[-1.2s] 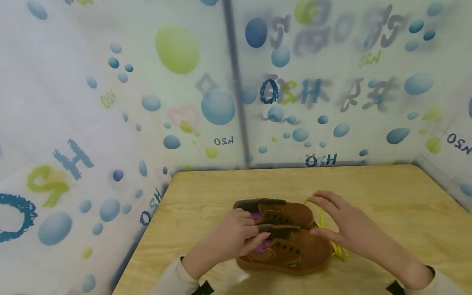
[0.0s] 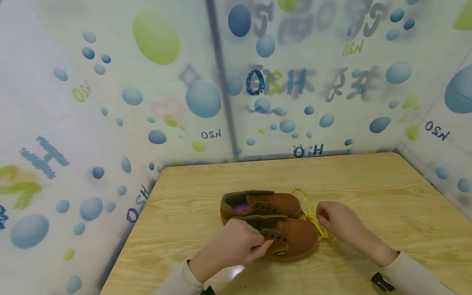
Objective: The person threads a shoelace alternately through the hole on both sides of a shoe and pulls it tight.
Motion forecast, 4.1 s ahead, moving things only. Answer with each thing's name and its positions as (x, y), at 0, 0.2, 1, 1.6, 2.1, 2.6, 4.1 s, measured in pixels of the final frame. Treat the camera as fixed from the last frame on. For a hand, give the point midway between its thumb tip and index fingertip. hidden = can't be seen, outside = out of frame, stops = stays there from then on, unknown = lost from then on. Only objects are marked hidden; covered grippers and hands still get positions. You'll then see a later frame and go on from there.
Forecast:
yellow shoelace: (319, 227) (313, 213) (299, 218) (304, 209) (300, 219) (294, 253) (312, 274)
left hand: (255, 248) (258, 248) (292, 227) (276, 234) (269, 225) (271, 245) (279, 251)
right hand: (314, 218) (315, 205) (301, 211) (324, 189) (318, 218) (301, 229) (282, 239)

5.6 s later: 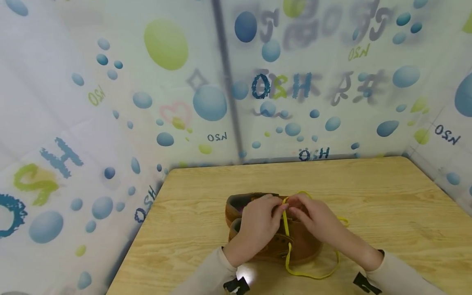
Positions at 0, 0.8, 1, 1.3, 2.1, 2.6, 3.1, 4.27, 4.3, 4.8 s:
yellow shoelace: (299, 271) (308, 268) (308, 268) (308, 268) (308, 267) (308, 267) (300, 259) (297, 247) stops
left hand: (282, 209) (275, 223) (275, 222) (277, 220) (283, 220) (287, 210) (280, 180) (282, 204) (284, 211) (281, 244)
right hand: (284, 210) (283, 214) (283, 214) (283, 213) (287, 221) (285, 223) (286, 224) (285, 224) (284, 225) (279, 237)

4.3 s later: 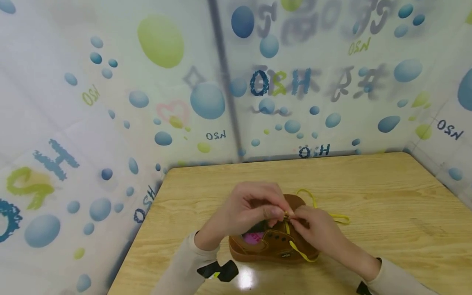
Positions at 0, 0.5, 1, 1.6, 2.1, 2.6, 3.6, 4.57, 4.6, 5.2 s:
yellow shoelace: (296, 249) (296, 248) (295, 247) (294, 246) (289, 239) (286, 235) (284, 234) (282, 232) (282, 231) (275, 227)
left hand: (283, 212) (281, 244) (284, 238) (279, 231) (274, 237) (282, 238) (269, 230) (268, 235) (267, 234) (236, 201)
right hand: (284, 225) (279, 237) stops

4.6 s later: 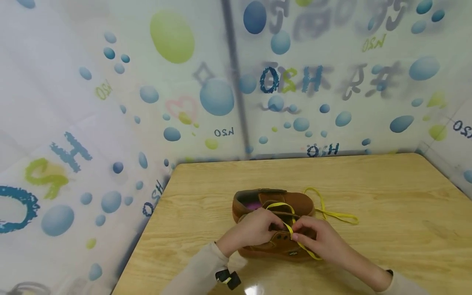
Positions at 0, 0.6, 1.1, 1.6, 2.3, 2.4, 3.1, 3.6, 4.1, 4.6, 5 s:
yellow shoelace: (290, 229) (284, 225) (289, 228) (293, 228) (293, 227) (293, 227) (309, 225) (320, 214) (333, 216) (313, 242) (310, 241)
left hand: (275, 232) (245, 198) (249, 203) (253, 234) (259, 215) (260, 214) (256, 222) (267, 231) (266, 225) (277, 219) (278, 218)
right hand: (287, 236) (289, 235) (291, 236) (292, 236) (300, 242) (303, 240) (333, 196) (350, 163) (349, 149) (293, 206) (281, 214)

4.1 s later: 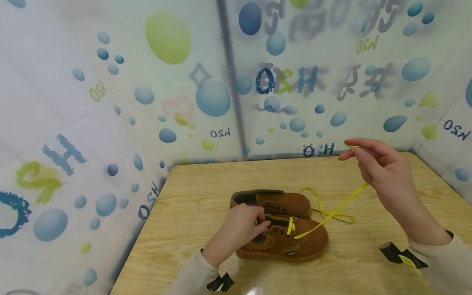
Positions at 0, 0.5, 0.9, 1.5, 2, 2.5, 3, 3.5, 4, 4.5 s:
yellow shoelace: (330, 216) (310, 241) (307, 241) (307, 242) (305, 243) (304, 244) (290, 220) (276, 218) (274, 216) (279, 218)
left hand: (263, 225) (275, 220) (275, 218) (279, 220) (281, 220) (282, 219) (263, 204) (231, 195) (220, 176) (257, 193)
right hand: (345, 149) (290, 206) (279, 214) (281, 213) (282, 213) (283, 212) (287, 214) (287, 216) (286, 223) (287, 222)

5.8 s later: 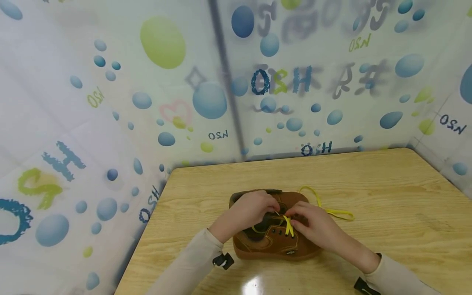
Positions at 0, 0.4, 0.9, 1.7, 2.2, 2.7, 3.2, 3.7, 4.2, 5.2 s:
yellow shoelace: (288, 225) (287, 224) (287, 224) (287, 225) (287, 225) (287, 225) (283, 223) (283, 219) (284, 225) (277, 224)
left hand: (272, 211) (271, 210) (274, 211) (275, 213) (277, 218) (275, 219) (267, 199) (268, 203) (271, 227) (266, 225)
right hand: (284, 220) (283, 220) (281, 221) (280, 220) (280, 220) (281, 221) (280, 220) (281, 220) (281, 220) (276, 234)

